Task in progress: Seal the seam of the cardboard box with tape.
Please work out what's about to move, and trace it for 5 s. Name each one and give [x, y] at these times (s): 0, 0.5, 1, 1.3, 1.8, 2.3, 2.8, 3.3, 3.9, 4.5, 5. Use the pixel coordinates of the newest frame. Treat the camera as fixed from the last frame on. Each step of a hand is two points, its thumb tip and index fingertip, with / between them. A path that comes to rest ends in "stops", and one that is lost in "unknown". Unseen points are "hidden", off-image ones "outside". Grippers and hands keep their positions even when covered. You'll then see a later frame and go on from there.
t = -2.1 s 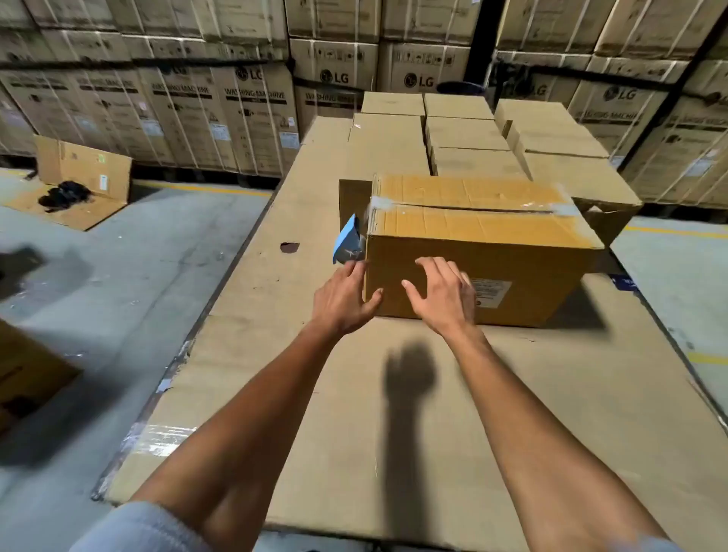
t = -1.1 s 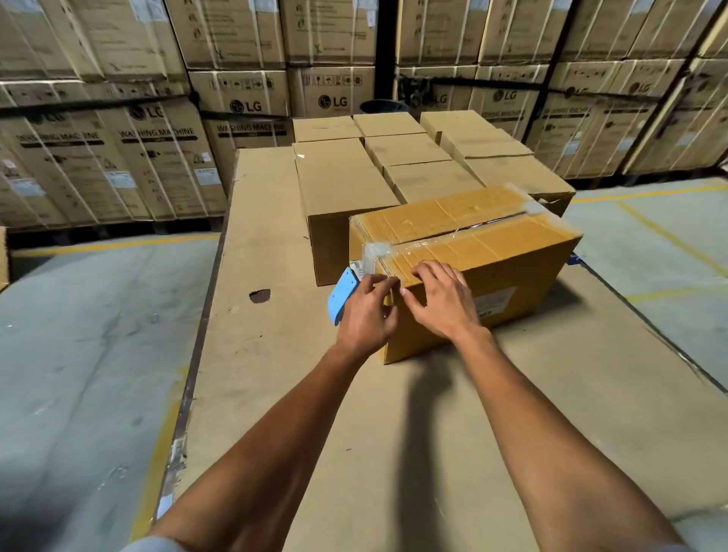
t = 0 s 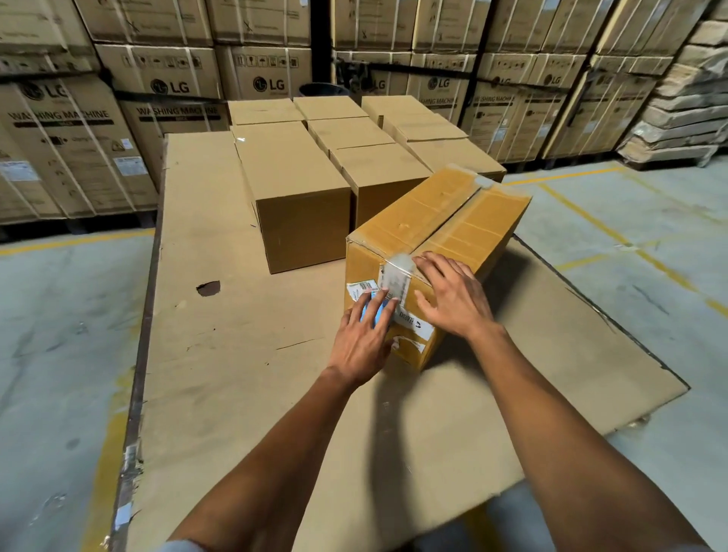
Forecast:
blue tape dispenser with clear tape: [377, 313] [377, 310] [381, 311] [382, 307] [380, 304] [370, 353] [373, 308] [369, 292] [351, 298] [328, 295] [321, 312]
left hand: [393, 345]/[390, 299] [370, 340]/[384, 297] [379, 344]/[385, 299] [379, 341]/[384, 299] [370, 334]/[385, 297] [359, 374]/[378, 347] [363, 342]/[382, 306] [368, 315]/[368, 279] [328, 305]/[343, 259] [336, 340]/[343, 288] [300, 343]/[319, 300]
right hand: [421, 295]/[420, 260] [401, 300]/[405, 255] [399, 297]/[403, 254] [397, 299]/[403, 254] [395, 299]/[398, 252] [394, 301]/[396, 251] [399, 305]/[398, 251] [373, 307]/[364, 241] [354, 284]/[344, 255] [330, 271]/[337, 278] [325, 286]/[327, 294]

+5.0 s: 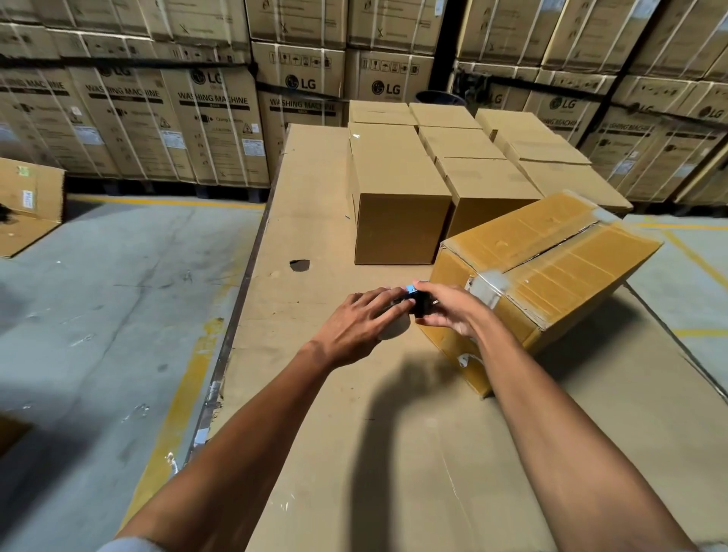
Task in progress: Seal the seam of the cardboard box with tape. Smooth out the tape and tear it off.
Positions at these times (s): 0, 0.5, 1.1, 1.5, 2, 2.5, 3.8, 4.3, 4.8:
blue tape dispenser with clear tape: [404, 310] [396, 310] [390, 327] [367, 354] [365, 360] [360, 358] [333, 347] stops
left hand: [377, 334]/[405, 298] [378, 324]/[401, 296] [380, 333]/[388, 313] [352, 357]/[363, 339] [358, 355]/[365, 339] [353, 350]/[363, 337] [492, 339]/[481, 301] [485, 281]/[483, 261] [490, 302]/[497, 283]
right hand: [413, 285]/[412, 294] [409, 295]/[407, 304] [400, 311]/[398, 322] [377, 336]/[372, 350] [391, 357]/[387, 355] [386, 361]/[377, 355] [504, 286]/[493, 265] [489, 289]/[499, 265] [506, 316]/[507, 278]

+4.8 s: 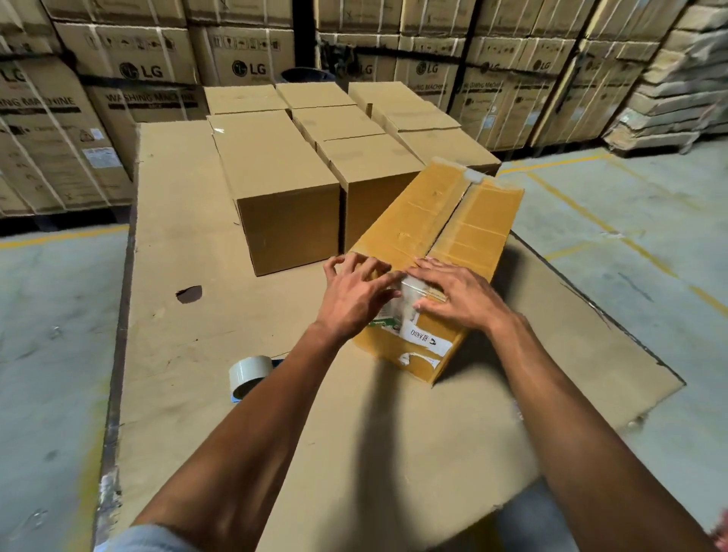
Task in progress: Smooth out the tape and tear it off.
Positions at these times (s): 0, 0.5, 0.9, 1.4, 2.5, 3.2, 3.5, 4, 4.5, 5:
left hand: [398, 292]/[400, 270] [408, 293]/[420, 279] [408, 299]/[421, 274] [417, 292]/[420, 277] [410, 302]/[419, 277] [408, 299]/[418, 276] [412, 290]/[418, 278] [411, 311]/[416, 276] [417, 302]/[415, 275] [412, 290]/[418, 278]
right hand: [416, 302]/[409, 263] [424, 300]/[430, 287] [421, 310]/[433, 283] [426, 296]/[431, 282] [423, 305]/[434, 277] [423, 308]/[433, 277] [424, 297]/[433, 277] [420, 321]/[435, 277] [426, 304]/[434, 276] [422, 296]/[432, 279]

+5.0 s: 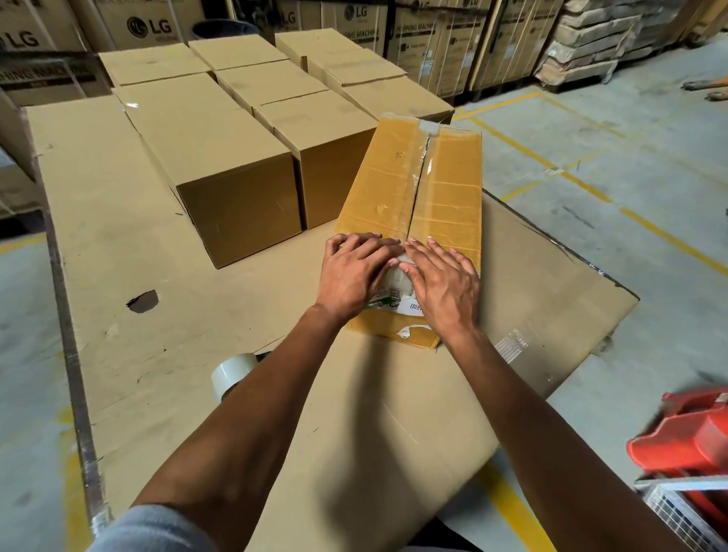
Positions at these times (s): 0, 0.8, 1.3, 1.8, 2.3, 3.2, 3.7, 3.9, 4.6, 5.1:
orange-brown cardboard box with labels: [412, 230] [412, 230] [412, 230] [412, 230] [412, 230] [412, 230] [412, 230] [414, 233] [404, 230] [402, 218]
left hand: [395, 258]/[399, 243] [414, 244]/[389, 209] [413, 235]/[381, 206] [411, 240]/[390, 210] [411, 245]/[389, 209] [406, 236]/[387, 207] [400, 238]/[384, 209] [401, 226]/[389, 213] [439, 268]/[426, 231] [374, 261]/[397, 210]
right hand: [406, 262]/[412, 242] [415, 246]/[451, 215] [420, 237]/[444, 216] [416, 244]/[437, 216] [413, 248]/[436, 217] [412, 240]/[428, 215] [411, 238]/[423, 217] [421, 232]/[423, 217] [452, 228]/[441, 205] [442, 216]/[431, 183]

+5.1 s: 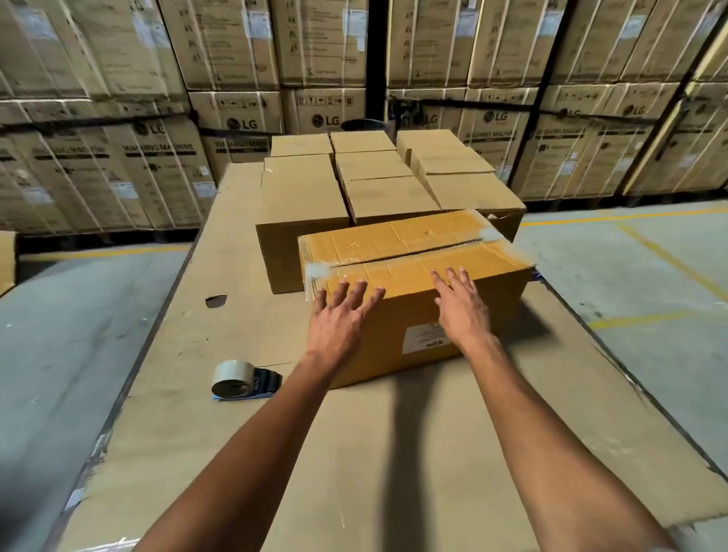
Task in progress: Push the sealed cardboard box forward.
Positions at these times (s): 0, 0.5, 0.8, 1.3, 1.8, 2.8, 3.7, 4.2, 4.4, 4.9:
orange-brown cardboard box with labels: [414, 291] [405, 270] [404, 267] stops
blue tape dispenser with clear tape: [245, 381] [245, 381] [245, 381] [245, 381] [257, 382] [269, 385] [273, 382] stops
left hand: [353, 317]/[381, 279] [341, 284]/[361, 248] [338, 283]/[358, 246] [308, 318]/[314, 277] [237, 375]/[235, 341] [232, 378]/[231, 359] [231, 364]/[235, 351] [249, 360]/[253, 345] [246, 361]/[251, 344] [238, 359]/[237, 342]
right hand: [443, 299]/[438, 266] [429, 274]/[413, 242] [427, 273]/[412, 239] [368, 304]/[368, 264] [280, 356]/[286, 355] [268, 380]/[272, 387] [277, 377]/[283, 383] [285, 370]/[277, 373] [285, 375]/[278, 378] [287, 376]/[285, 378]

